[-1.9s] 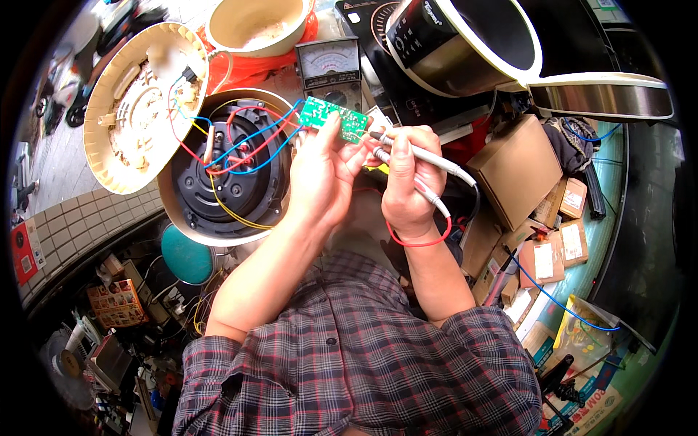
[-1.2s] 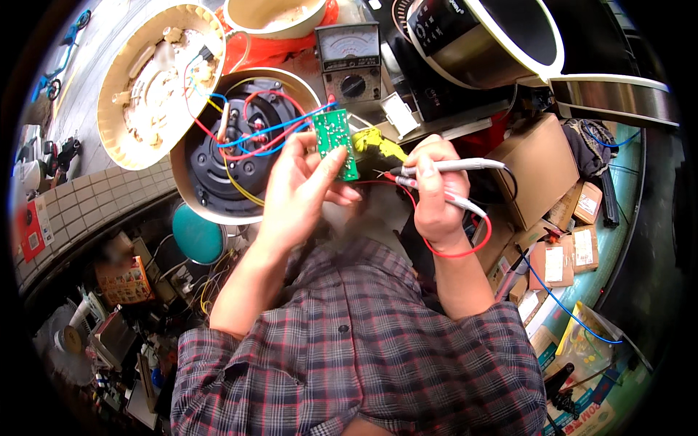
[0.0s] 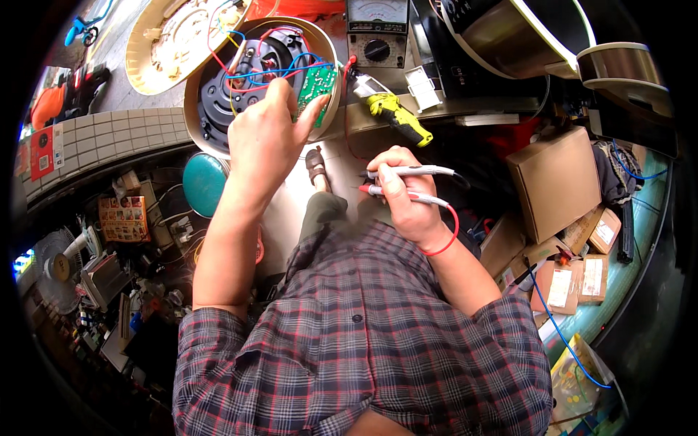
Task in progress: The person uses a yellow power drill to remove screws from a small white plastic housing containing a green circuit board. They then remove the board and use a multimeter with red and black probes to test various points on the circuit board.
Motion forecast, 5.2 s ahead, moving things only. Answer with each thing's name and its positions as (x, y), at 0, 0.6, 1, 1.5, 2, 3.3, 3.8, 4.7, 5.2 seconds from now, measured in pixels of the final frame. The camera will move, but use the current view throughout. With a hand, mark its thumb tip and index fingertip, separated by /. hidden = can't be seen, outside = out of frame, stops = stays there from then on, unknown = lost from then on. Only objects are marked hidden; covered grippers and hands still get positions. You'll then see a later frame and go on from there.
multimeter probe with red lead: (408, 195) (326, 232) (395, 286) (347, 179) (345, 174) (343, 178) (342, 177) stops
multimeter probe with black lead: (414, 170) (317, 195) (215, 229) (248, 174) (265, 168) stops
left hand: (323, 103)/(286, 108) (296, 211)/(303, 181) (247, 191)/(247, 177) (278, 145)/(273, 127) (291, 138)/(289, 124) stops
right hand: (380, 171)/(373, 173) (298, 210)/(300, 198) (351, 275)/(343, 267) (328, 152)/(333, 133) (327, 143)/(330, 128) (321, 147)/(326, 131) unknown

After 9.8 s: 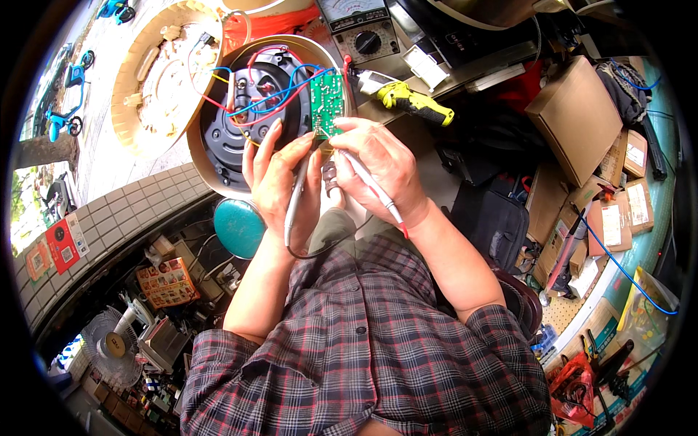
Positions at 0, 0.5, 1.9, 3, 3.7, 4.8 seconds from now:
multimeter probe with red lead: (372, 184) (370, 185) (371, 184) (369, 188) (370, 187) (416, 232)
multimeter probe with black lead: (294, 196) (292, 192) (283, 182) hidden (285, 188) hidden
right hand: (342, 154)/(344, 140) (341, 154)/(342, 139) (340, 154)/(343, 140) (341, 158)/(341, 142) (341, 158)/(342, 141) (399, 214)/(405, 209)

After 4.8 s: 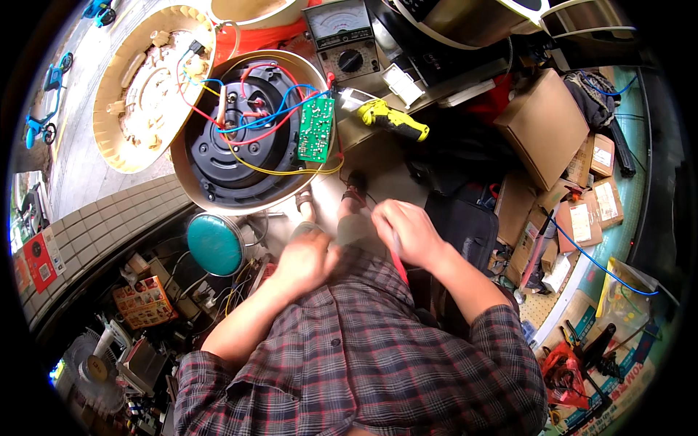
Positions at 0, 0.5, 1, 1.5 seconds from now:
left hand: (332, 257)/(326, 236) (278, 286)/(269, 281) (285, 299)/(283, 299) (291, 302)/(291, 297)
right hand: (377, 225)/(382, 221) (373, 201)/(375, 196) (369, 230)/(374, 226) (371, 243)/(382, 244)

